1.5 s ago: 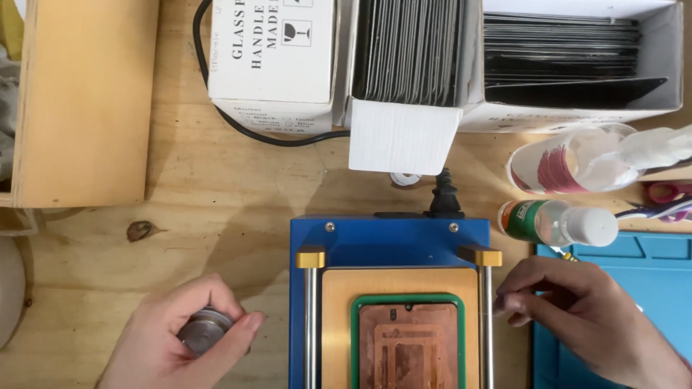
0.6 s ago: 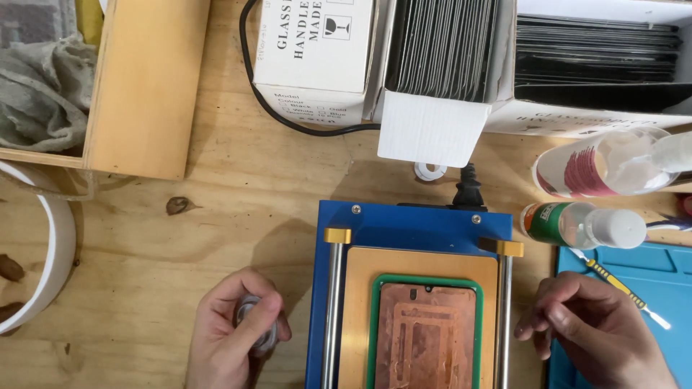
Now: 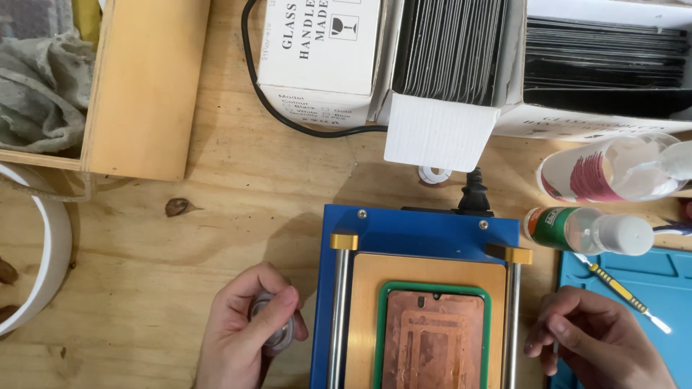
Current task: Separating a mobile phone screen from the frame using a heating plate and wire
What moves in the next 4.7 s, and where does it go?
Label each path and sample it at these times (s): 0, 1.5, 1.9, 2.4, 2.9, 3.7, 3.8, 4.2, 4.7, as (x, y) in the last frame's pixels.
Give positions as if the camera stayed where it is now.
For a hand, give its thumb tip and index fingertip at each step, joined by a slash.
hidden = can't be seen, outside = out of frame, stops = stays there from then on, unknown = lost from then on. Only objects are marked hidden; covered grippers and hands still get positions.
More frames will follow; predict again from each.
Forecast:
small grey wire spool: (272, 323) (255, 332) (256, 328) (268, 327) (277, 331) (283, 338) (281, 340) (270, 347) (257, 359)
thin metal wire handle: (556, 348) (547, 347) (550, 357) (553, 366) (557, 372) (563, 363) (563, 360) (561, 353) (556, 349)
left hand: (295, 292)/(286, 310) (272, 302)/(267, 319) (278, 296)/(273, 315) (291, 292)/(284, 314) (306, 303)/(300, 320) (309, 310)/(299, 329) (306, 312)/(298, 331) (294, 320)/(290, 335) (277, 331)/(276, 347)
right hand: (550, 319)/(541, 328) (538, 321)/(535, 332) (542, 328)/(537, 341) (545, 337)/(538, 350) (547, 340)/(540, 351) (551, 331)/(548, 344) (551, 328)/(547, 342) (548, 321)/(543, 333) (539, 315)/(536, 327)

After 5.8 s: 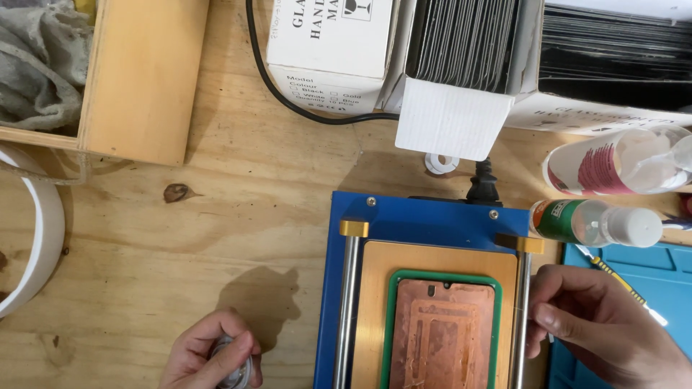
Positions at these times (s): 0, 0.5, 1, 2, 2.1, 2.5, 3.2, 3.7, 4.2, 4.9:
small grey wire spool: (230, 364) (224, 361) (212, 348) (242, 337) (243, 336) (250, 335) (260, 334) (262, 340) (266, 340) (270, 339)
thin metal wire handle: (550, 336) (547, 340) (544, 349) (553, 365) (553, 367) (553, 374) (549, 386) outside outside outside
left hand: (248, 338)/(251, 353) (233, 335)/(240, 346) (210, 331)/(216, 321) (252, 321)/(261, 321) (250, 323)/(262, 319) (254, 318)/(270, 316) (273, 313)/(277, 315) (278, 316)/(288, 325) (285, 309)/(290, 326) (291, 308)/(291, 323)
right hand: (535, 310)/(534, 321) (531, 313)/(530, 327) (527, 320)/(527, 336) (540, 336)/(537, 350) (540, 335)/(536, 350) (541, 343)/(538, 355) (539, 355)/(538, 366) (537, 360)/(538, 372) (541, 370)/(540, 376) (553, 372)/(555, 385)

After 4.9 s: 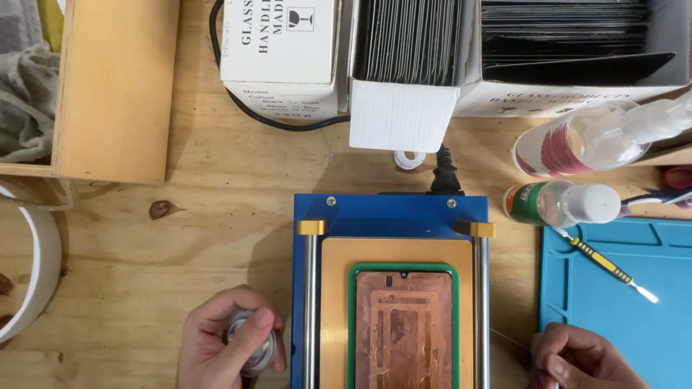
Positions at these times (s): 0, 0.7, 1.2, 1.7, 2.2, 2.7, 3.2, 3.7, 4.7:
small grey wire spool: (251, 343) (259, 355) (253, 364) (246, 375) (239, 384) outside outside outside (215, 376)
thin metal wire handle: (557, 386) (563, 361) (558, 354) (549, 343) (537, 336) (532, 332) (532, 339) (523, 341) (526, 368)
left hand: (269, 311)/(273, 326) (275, 324)/(286, 343) (270, 336)/(278, 353) (260, 348)/(269, 361) (253, 360)/(260, 369) (248, 367)/(257, 384) (242, 376)/outside (224, 372)/(236, 381) (219, 348)/(235, 357)
right hand: (546, 360)/(550, 373) (556, 330)/(556, 344) (548, 323)/(552, 339) (537, 314)/(540, 328) (522, 307)/(528, 321) (518, 304)/(523, 316) (518, 312)/(521, 323) (509, 314)/(511, 327) (512, 336)/(512, 350)

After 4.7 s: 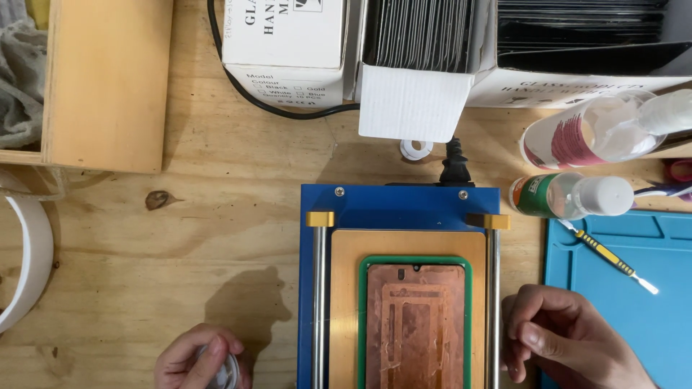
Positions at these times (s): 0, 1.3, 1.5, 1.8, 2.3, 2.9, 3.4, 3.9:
small grey wire spool: (218, 368) (226, 360) (233, 356) (239, 351) (251, 346) (260, 353) (265, 358) (259, 370)
thin metal wire handle: (534, 358) (543, 378) (546, 381) (548, 385) (553, 388) (559, 372) (567, 358) (558, 343)
left hand: (223, 341)/(238, 349) (234, 331)/(252, 340) (241, 328)/(258, 335) (247, 321)/(264, 330) (266, 315)/(277, 328) (277, 320)/(285, 340) (280, 321)/(292, 345) (277, 334)/(288, 360)
right hand: (521, 327)/(519, 340) (533, 349)/(532, 360) (536, 353)/(536, 364) (538, 358)/(538, 369) (540, 363)/(541, 374) (552, 344)/(549, 355) (572, 343)/(560, 331) (549, 319)/(543, 312)

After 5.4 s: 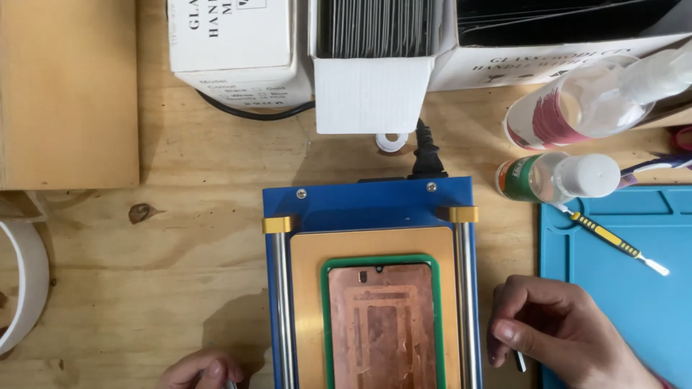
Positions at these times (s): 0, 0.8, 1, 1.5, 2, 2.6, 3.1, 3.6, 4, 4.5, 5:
small grey wire spool: (229, 385) (237, 364) (239, 358) (245, 353) (256, 361) (256, 380) outside outside outside outside (246, 387)
thin metal wire handle: (520, 360) (522, 365) (525, 368) (532, 371) (540, 362) (537, 346) (531, 339) (529, 341) (513, 353) (513, 363) (515, 370)
left hand: (223, 360)/(241, 380) (246, 335)/(255, 348) (251, 326)/(258, 338) (257, 322)/(266, 335) (266, 328)/(278, 351) (270, 345)/(281, 368) (259, 361)/(274, 381) (256, 369)/outside (252, 367)/outside (252, 361)/(262, 377) (249, 354)/(261, 372)
right hand: (495, 324)/(506, 340) (492, 329)/(502, 345) (495, 331)/(506, 347) (504, 333)/(511, 347) (516, 323)/(519, 337) (513, 309)/(519, 320) (509, 305)/(514, 309) (508, 305)/(516, 320) (489, 319)/(500, 335) (486, 327)/(497, 343) (490, 331)/(502, 351)

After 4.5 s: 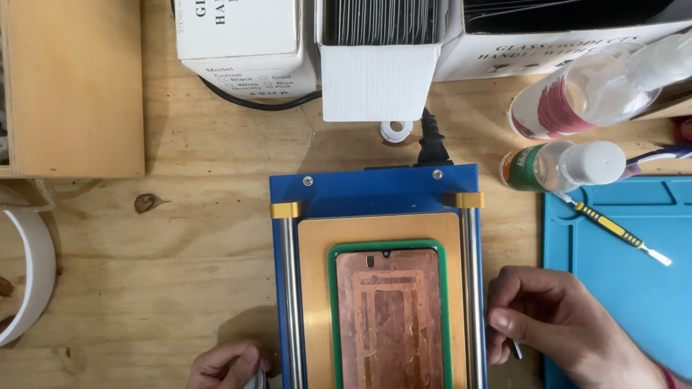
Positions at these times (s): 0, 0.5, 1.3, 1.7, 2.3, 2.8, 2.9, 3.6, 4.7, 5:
small grey wire spool: (254, 380) (251, 373) (253, 362) (253, 358) (255, 362) (264, 365) (264, 367) (263, 384) outside outside
thin metal wire handle: (516, 348) (518, 355) (521, 365) (531, 370) (543, 375) (553, 361) (555, 358) (552, 338) (538, 336) (528, 343)
left hand: (256, 348)/(266, 364) (254, 341)/(265, 359) (262, 329)/(270, 351) (264, 326)/(274, 348) (273, 334)/(282, 354) (281, 329)/(292, 353) (283, 332)/(291, 357) (276, 350)/(288, 374) (257, 372)/(271, 388) (250, 373)/outside
right hand: (489, 313)/(500, 328) (494, 317)/(505, 337) (501, 330)/(505, 343) (507, 330)/(515, 345) (516, 334)/(519, 352) (530, 323)/(535, 337) (533, 321)/(536, 334) (529, 301)/(532, 314) (511, 305)/(516, 314) (506, 313)/(510, 329)

